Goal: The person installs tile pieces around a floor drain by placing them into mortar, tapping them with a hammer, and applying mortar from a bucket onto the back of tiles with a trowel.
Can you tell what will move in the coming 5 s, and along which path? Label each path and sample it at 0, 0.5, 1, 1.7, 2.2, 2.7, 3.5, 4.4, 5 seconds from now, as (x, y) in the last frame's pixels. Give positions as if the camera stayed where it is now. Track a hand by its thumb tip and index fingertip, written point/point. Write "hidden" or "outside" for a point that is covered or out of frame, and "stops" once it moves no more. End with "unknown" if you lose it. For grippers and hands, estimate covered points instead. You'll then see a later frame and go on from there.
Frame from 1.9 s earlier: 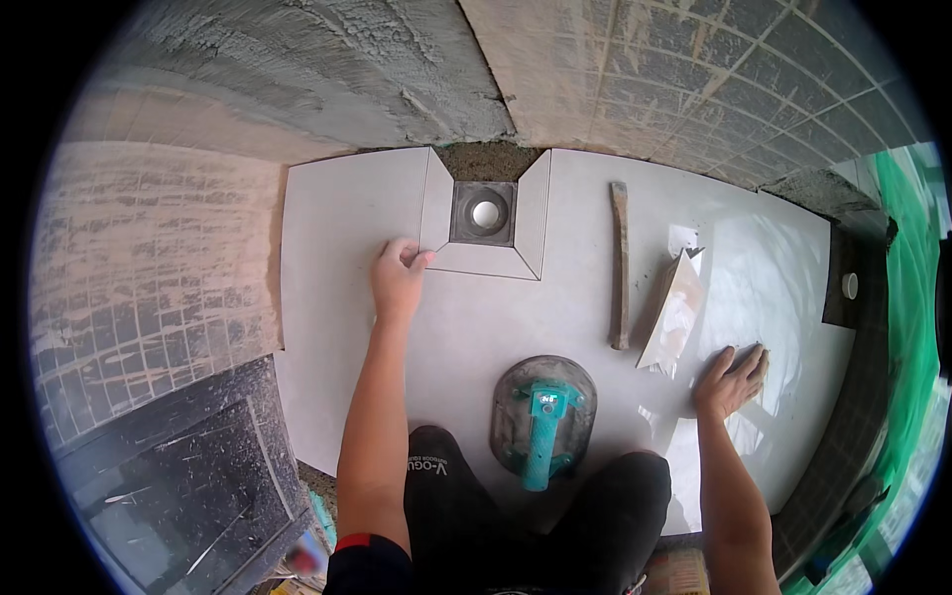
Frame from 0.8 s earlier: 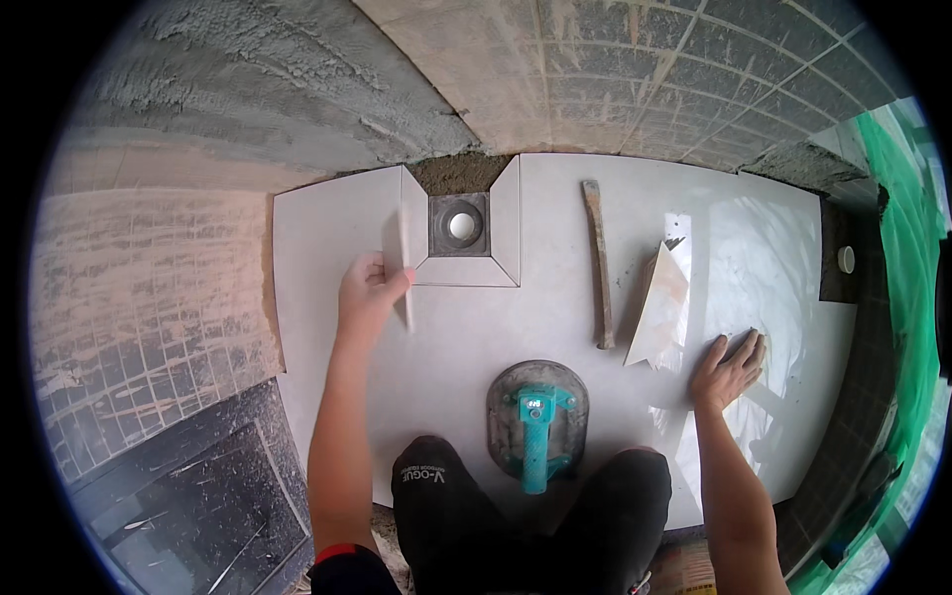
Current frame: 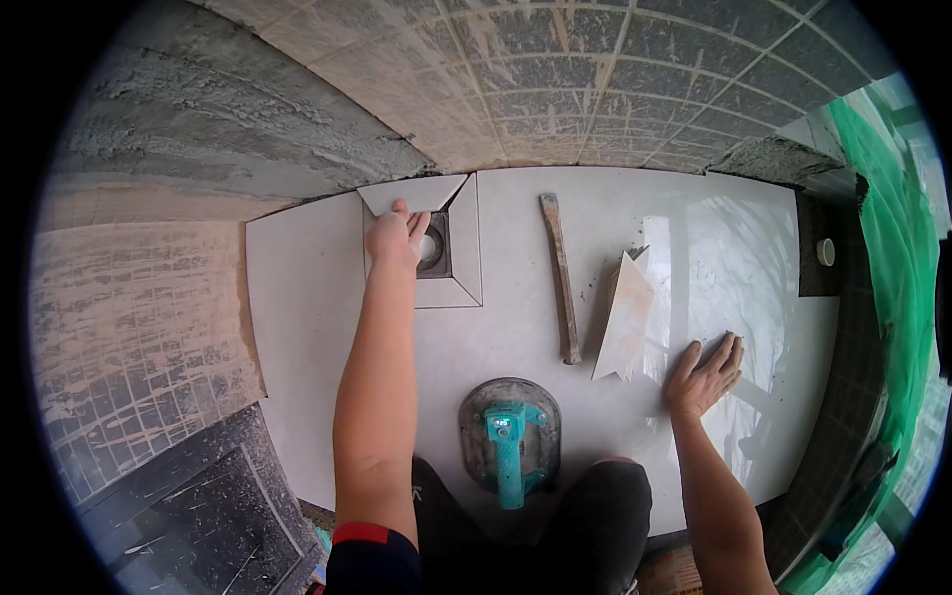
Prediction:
flat steel chisel: (561, 278) (561, 278) (561, 278) (561, 278) (561, 278) (561, 278) (561, 278) (470, 247) (456, 243)
left hand: (401, 207)/(402, 205) (410, 201)/(416, 206) (397, 213)/(379, 211) (421, 211)/(427, 186) (432, 213)/(431, 187) (460, 198)/(440, 176) (377, 241)/(375, 221) (388, 220)/(403, 197) (385, 218)/(403, 197)

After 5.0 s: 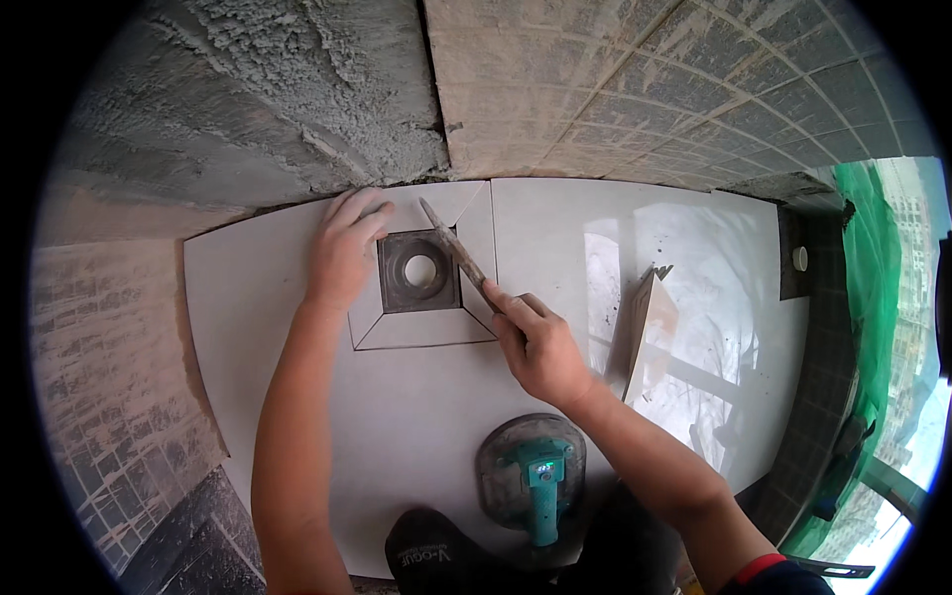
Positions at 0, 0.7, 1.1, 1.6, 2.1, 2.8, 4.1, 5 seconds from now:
flat steel chisel: (467, 265) (473, 259) (471, 254) (453, 258) (455, 256) (486, 261) (588, 283) (587, 284)
left hand: (364, 232)/(389, 205) (374, 231)/(383, 206) (414, 262)/(386, 223) (414, 257)/(387, 221) (416, 255)/(389, 219) (428, 261)/(417, 218) (450, 262)/(420, 289) (333, 300)/(314, 287)
right hand: (503, 324)/(491, 283) (506, 308)/(493, 272) (508, 308)/(491, 273) (490, 302)/(474, 270) (488, 302)/(472, 268) (515, 309)/(508, 273) (583, 344)/(596, 309) (584, 339)/(595, 307)

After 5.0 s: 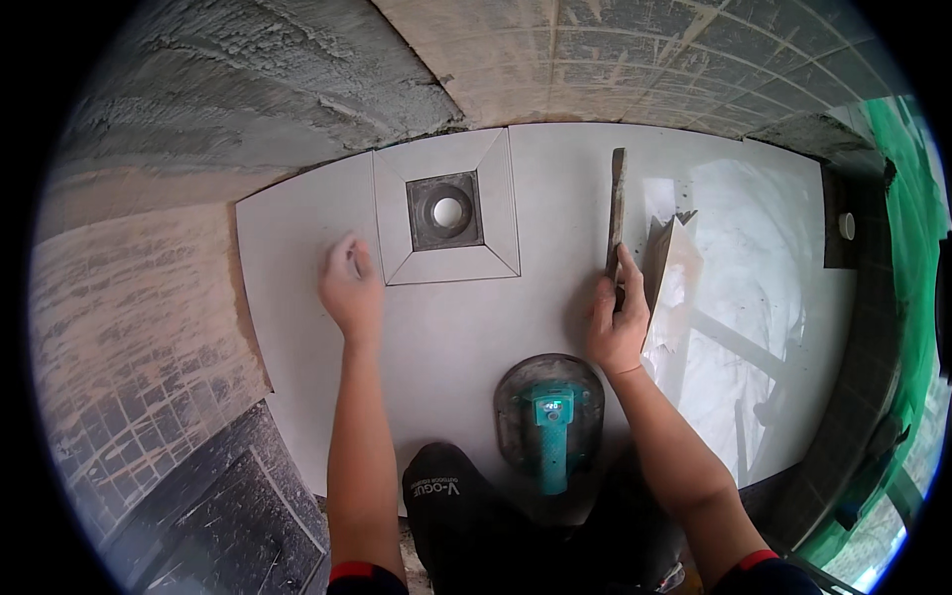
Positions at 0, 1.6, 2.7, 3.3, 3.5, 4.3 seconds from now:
flat steel chisel: (616, 231) (626, 212) (622, 227) stops
right hand: (607, 284)/(620, 253) (611, 285)/(621, 242) (554, 313)/(557, 300) (545, 221)/(549, 214) (544, 222)/(550, 213) (465, 154)/(458, 167)

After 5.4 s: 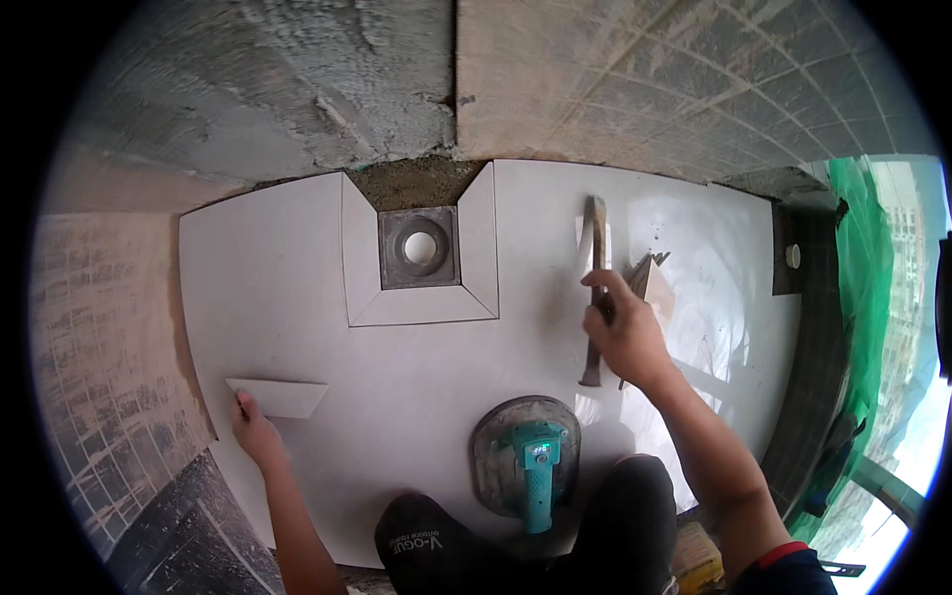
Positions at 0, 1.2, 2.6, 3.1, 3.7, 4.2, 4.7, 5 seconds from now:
flat steel chisel: (598, 290) (488, 269) (466, 267) (461, 279) (409, 268) (399, 270) (398, 295) (380, 272)
left hand: (244, 391)/(245, 390) (294, 288)/(263, 272) stops
right hand: (600, 308)/(598, 286) (461, 313)/(468, 292) (455, 321)/(462, 299) (436, 318)/(445, 289) (398, 313)/(399, 284) (387, 315)/(390, 286) (379, 325)/(378, 296) (371, 313)/(370, 288)

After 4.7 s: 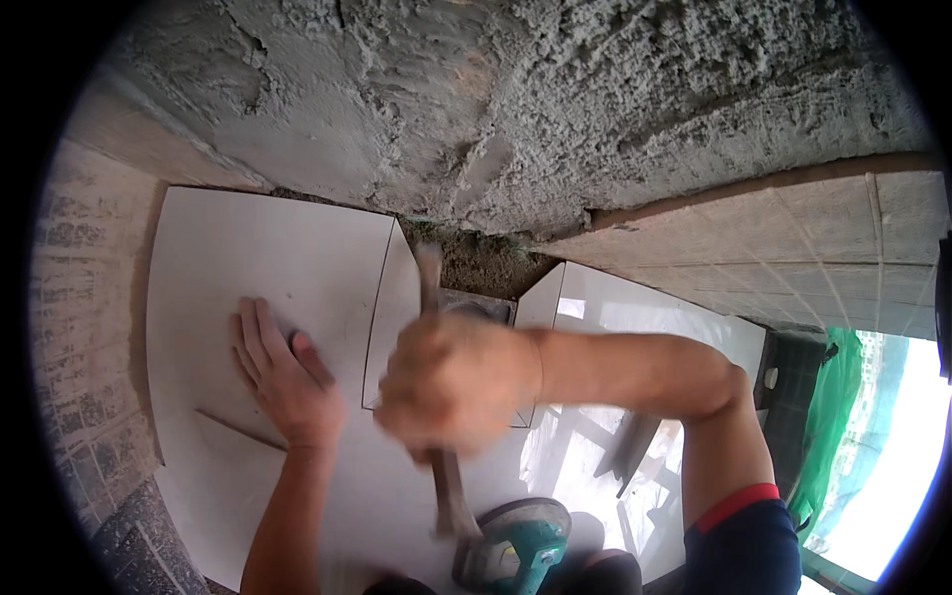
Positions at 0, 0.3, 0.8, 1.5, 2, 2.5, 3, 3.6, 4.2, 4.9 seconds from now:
white trapezoid tile piece: (240, 443) (240, 443) (240, 443) (240, 443) (252, 437) (241, 443) (379, 376) (496, 260) (477, 258) (483, 255)
flat steel chisel: (440, 393) (425, 363) (408, 348) (643, 403) (696, 438) (693, 435) (716, 427) stops
right hand: (416, 425)/(426, 397) (408, 410)/(419, 388) (394, 404)/(404, 378) (642, 417)/(655, 406) (701, 407)/(704, 412) (706, 404)/(717, 400) (692, 382)/(706, 367) stops

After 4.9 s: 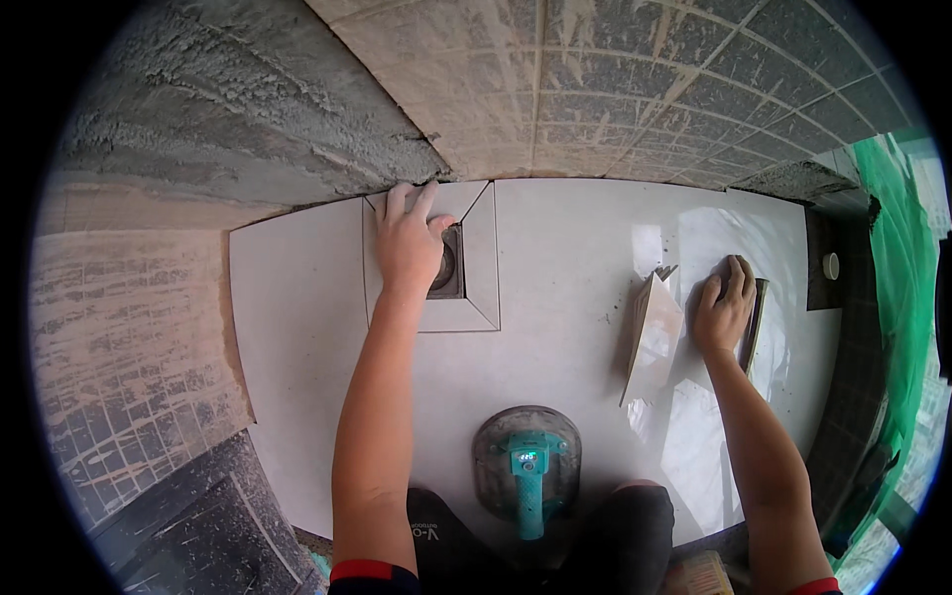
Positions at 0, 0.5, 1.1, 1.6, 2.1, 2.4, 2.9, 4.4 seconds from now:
left hand: (446, 217)/(433, 185) (437, 218)/(426, 196) (416, 221)/(412, 192) (424, 221)/(419, 189) (417, 206)/(410, 201) (443, 265)/(428, 258) (463, 266)/(440, 270) (442, 291)/(440, 276)

